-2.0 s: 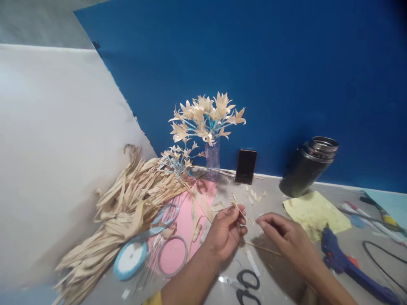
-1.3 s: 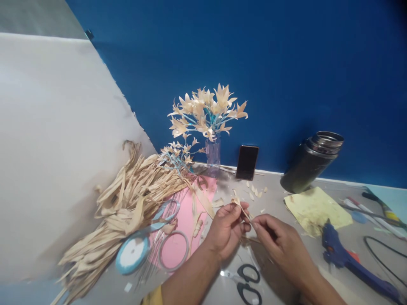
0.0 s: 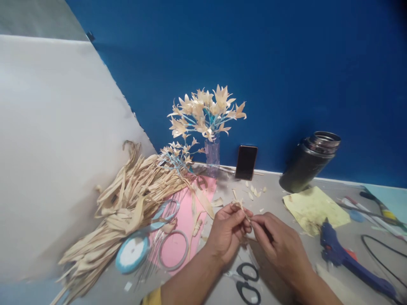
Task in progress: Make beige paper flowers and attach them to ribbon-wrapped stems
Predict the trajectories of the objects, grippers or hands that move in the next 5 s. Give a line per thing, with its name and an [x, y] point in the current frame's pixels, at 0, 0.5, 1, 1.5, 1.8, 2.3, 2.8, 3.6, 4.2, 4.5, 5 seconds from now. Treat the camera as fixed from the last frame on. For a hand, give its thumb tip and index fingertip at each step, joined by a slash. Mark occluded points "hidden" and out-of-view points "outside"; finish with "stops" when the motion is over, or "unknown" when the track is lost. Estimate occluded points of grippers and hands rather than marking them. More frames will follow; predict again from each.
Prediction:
small beige flower on a thin stem: [240, 205] [237, 204] [238, 204] [238, 204] [238, 204] [239, 206] [241, 206] [241, 209] [241, 211] [242, 213] [239, 214]
left hand: [245, 210]/[244, 211] [244, 208]/[242, 210] [244, 209]/[243, 210] [244, 210]/[240, 209] [244, 211]/[242, 210] [245, 210]/[241, 211] [246, 212]/[243, 214] [248, 215]/[246, 218] [250, 217]/[253, 221] [251, 218]/[255, 221] [249, 218]/[249, 215]
right hand: [254, 223]/[250, 227] [255, 226]/[250, 231] [256, 228]/[251, 233] [255, 228]/[252, 234] [256, 228]/[252, 234] [256, 228]/[252, 233] [257, 229]/[254, 235] [255, 228]/[251, 236] [257, 228]/[255, 239] [256, 227]/[254, 238] [255, 227]/[251, 235]

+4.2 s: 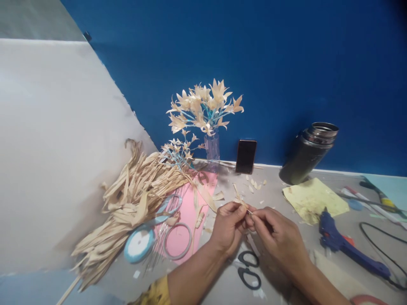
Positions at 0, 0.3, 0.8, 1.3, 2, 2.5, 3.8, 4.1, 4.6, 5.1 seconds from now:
small beige flower on a thin stem: [240, 202] [242, 204] [238, 204] [240, 206] [239, 204] [237, 203] [249, 209] [244, 205] [242, 206] [245, 204]
left hand: [249, 207]/[252, 211] [250, 207]/[254, 211] [247, 207]/[248, 205] [250, 208]/[254, 214] [245, 206]/[244, 214] [243, 207]/[244, 217] [250, 215]/[246, 220] [246, 212]/[246, 220] [244, 212]/[242, 225] [246, 212]/[245, 223]
right hand: [256, 216]/[254, 227] [255, 216]/[253, 227] [253, 216]/[250, 224] [253, 216]/[252, 227] [245, 218]/[243, 221] [248, 217]/[246, 225] [255, 215]/[253, 219] [253, 217]/[251, 221] [250, 217]/[249, 224] [250, 218]/[250, 226]

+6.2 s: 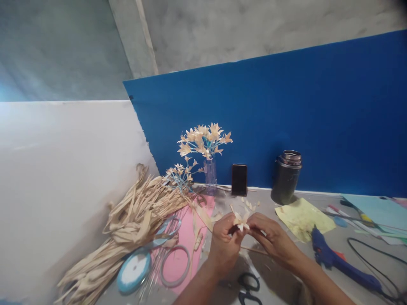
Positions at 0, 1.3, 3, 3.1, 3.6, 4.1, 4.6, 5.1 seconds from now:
small beige flower on a thin stem: [242, 223] [270, 176] [260, 187] stops
left hand: [245, 225]/[243, 236] [252, 235]/[257, 238] [256, 273]/[256, 289] [257, 272]/[261, 281] [251, 249]/[259, 252] [250, 254]/[259, 256] [249, 253]/[257, 256] [247, 250]/[254, 253]
right hand: [246, 229]/[247, 237] [274, 203]/[272, 207] [268, 214]/[271, 217] [271, 215]/[272, 218] [259, 205]/[253, 201] [249, 202]/[244, 203] [254, 202]/[253, 203] [253, 203]/[253, 206]

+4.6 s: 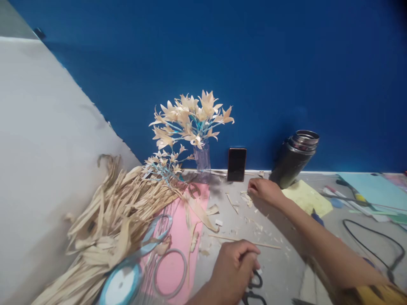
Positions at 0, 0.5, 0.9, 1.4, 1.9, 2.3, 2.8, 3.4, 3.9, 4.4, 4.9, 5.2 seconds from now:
small beige petal: hidden hidden hidden hidden [246, 233] [248, 246] [252, 245] [252, 243] [253, 243] [252, 242] [248, 244] [247, 246]
left hand: [253, 257]/[261, 257] [250, 254]/[258, 254] [249, 252]/[257, 253] [247, 251]/[255, 251] [248, 237]/[248, 230] [249, 240]/[246, 244] [258, 250]/[254, 254] [255, 246]/[255, 255] [254, 243]/[251, 247] [247, 234]/[248, 242] [247, 235]/[242, 239] [243, 232]/[238, 237]
right hand: [252, 190]/[251, 190] [250, 190]/[250, 193] [251, 192]/[249, 193] [251, 191]/[252, 194] [247, 239]/[253, 246] [247, 245]/[250, 247] [252, 244]/[246, 244] [252, 240]/[255, 251] [254, 235]/[255, 245] [254, 236]/[255, 245] [250, 240]/[252, 250] [251, 238]/[253, 251]

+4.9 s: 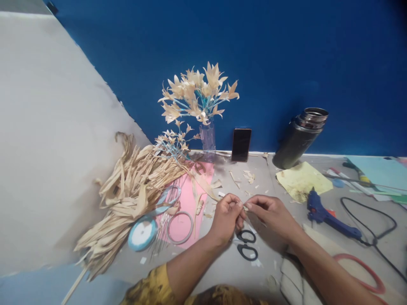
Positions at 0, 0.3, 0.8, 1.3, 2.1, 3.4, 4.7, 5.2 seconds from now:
small beige petal: [245, 208] [243, 209] [248, 207] [242, 212] [243, 211] [246, 212] [246, 206] [232, 197]
left hand: [244, 200]/[239, 204] [241, 198]/[237, 202] [247, 205]/[242, 220] [241, 197]/[236, 217] [239, 202]/[238, 211] [249, 212]/[245, 211] [247, 209]/[244, 209] [233, 193]/[230, 200]
right hand: [246, 204]/[247, 212] [247, 202]/[248, 213] [247, 202]/[252, 212] [245, 210]/[250, 219] [249, 208]/[247, 210] [247, 208]/[248, 213] [245, 205]/[256, 209] [263, 189]/[261, 194]

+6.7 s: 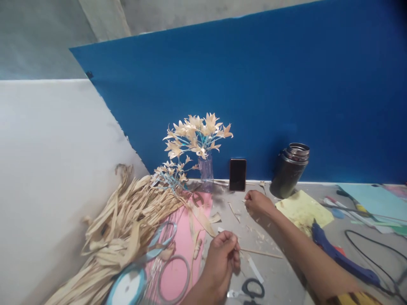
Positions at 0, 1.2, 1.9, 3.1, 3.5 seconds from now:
small beige petal: [236, 238] [261, 257] [276, 238] [305, 212] [310, 215]
small beige petal: [245, 201] [265, 254] [278, 237] [307, 212] [313, 215]
blue hot glue gun: [332, 251] [332, 251] [330, 247] [374, 252] [361, 254]
left hand: [238, 235]/[235, 245] [260, 255]/[254, 255] [274, 237]/[268, 237] [303, 212]/[299, 211] [309, 215]/[303, 214]
right hand: [245, 201]/[246, 201] [275, 244]/[267, 254] [329, 251]/[322, 242] [392, 258]/[357, 255] [373, 262]/[347, 259]

